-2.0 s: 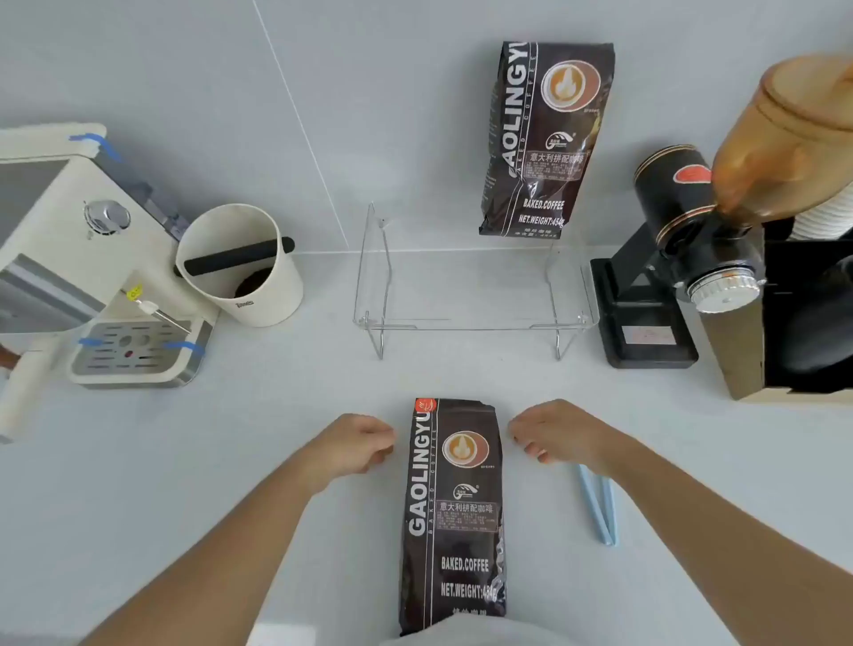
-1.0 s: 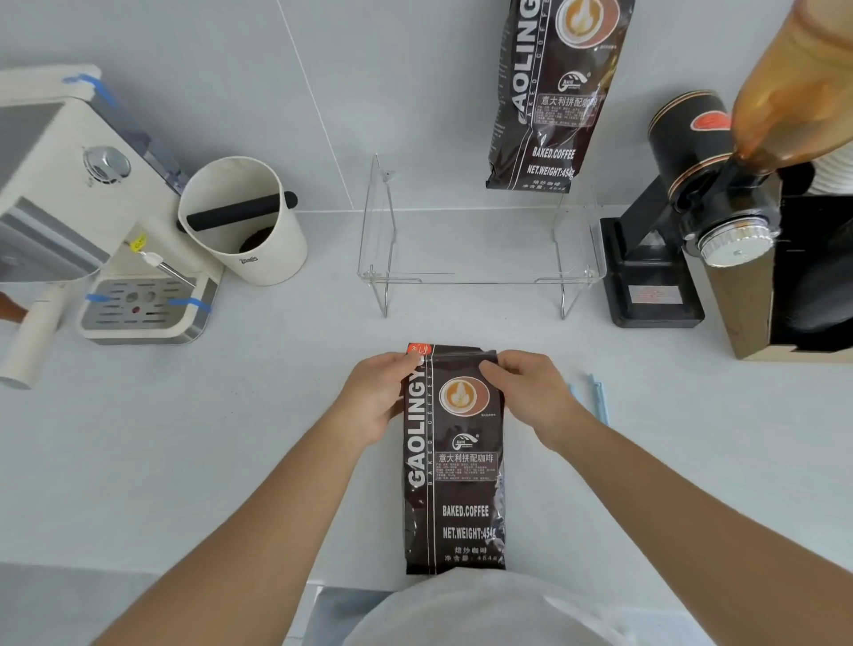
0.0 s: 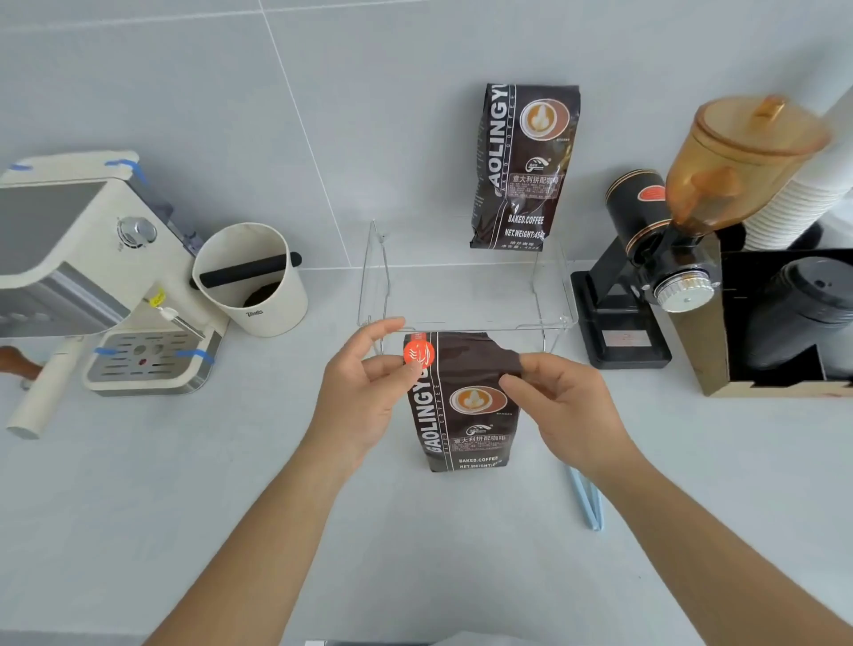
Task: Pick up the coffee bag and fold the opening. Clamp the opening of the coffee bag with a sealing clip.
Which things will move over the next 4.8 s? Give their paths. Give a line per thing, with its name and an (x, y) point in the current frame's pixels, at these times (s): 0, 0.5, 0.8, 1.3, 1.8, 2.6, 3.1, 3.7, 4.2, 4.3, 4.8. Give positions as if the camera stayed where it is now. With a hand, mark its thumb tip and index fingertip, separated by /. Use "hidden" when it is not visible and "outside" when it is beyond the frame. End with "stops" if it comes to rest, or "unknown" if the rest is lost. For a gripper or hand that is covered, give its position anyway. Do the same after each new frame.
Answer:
light blue sealing clip: (584, 490) (584, 490) (584, 490) (584, 490) (584, 490) (580, 468) (600, 454) (551, 376) (471, 374) (467, 369) (456, 368)
left hand: (422, 364)/(410, 323) (425, 361)/(433, 337) (427, 364)/(433, 360) (435, 399)/(442, 357) (423, 389)/(433, 384) (418, 392)/(431, 387) (421, 391)/(432, 383) (411, 386)/(430, 370) (405, 384)/(398, 379) (407, 384)/(401, 378) (407, 385)/(397, 366)
right hand: (505, 381)/(491, 366) (485, 360)/(473, 339) (481, 361)/(477, 365) (477, 361)/(475, 358) (490, 390)/(499, 395) (602, 501)/(601, 515) (641, 466)/(638, 476) (597, 364)/(592, 378) (512, 353)/(504, 369) (511, 355)/(497, 369) (506, 390)/(486, 363)

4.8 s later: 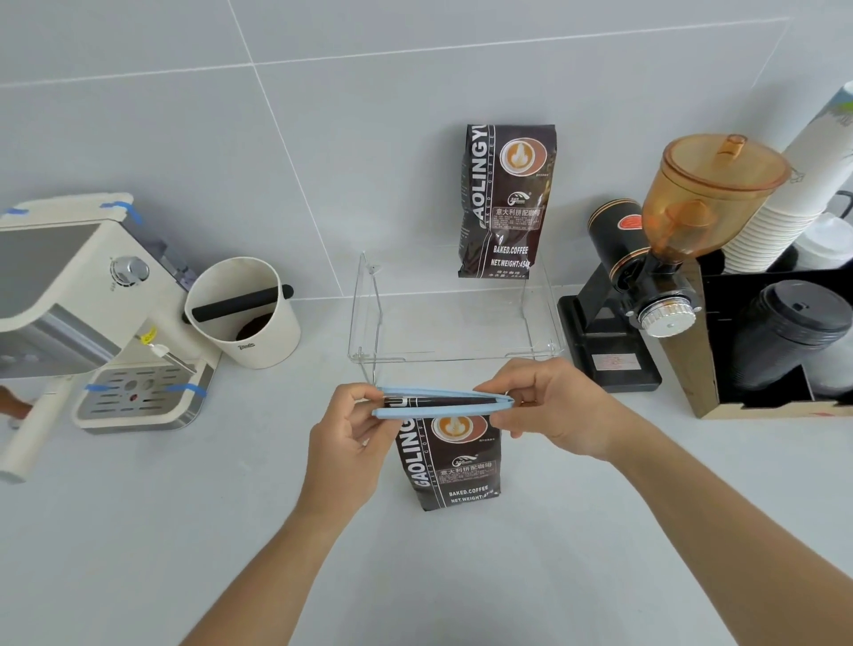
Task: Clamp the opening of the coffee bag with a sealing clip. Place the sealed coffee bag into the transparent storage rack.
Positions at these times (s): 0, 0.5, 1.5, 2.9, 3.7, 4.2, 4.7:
dark brown coffee bag: (452, 457) (449, 458) (446, 461) (448, 456) (417, 287) (403, 210) (406, 214)
light blue sealing clip: (441, 404) (439, 407) (437, 414) (440, 409) (401, 198) (381, 129) (393, 146)
left hand: (395, 420)/(385, 401) (400, 439)/(372, 371) (391, 423)/(367, 422) (421, 481)/(409, 444) (374, 319)/(368, 284) (372, 225)/(379, 208) (381, 229)/(388, 213)
right hand: (493, 423)/(472, 396) (487, 419)/(467, 398) (484, 417)/(477, 405) (483, 467)/(475, 422) (456, 303)/(438, 283) (444, 217)/(416, 191) (441, 224)/(427, 194)

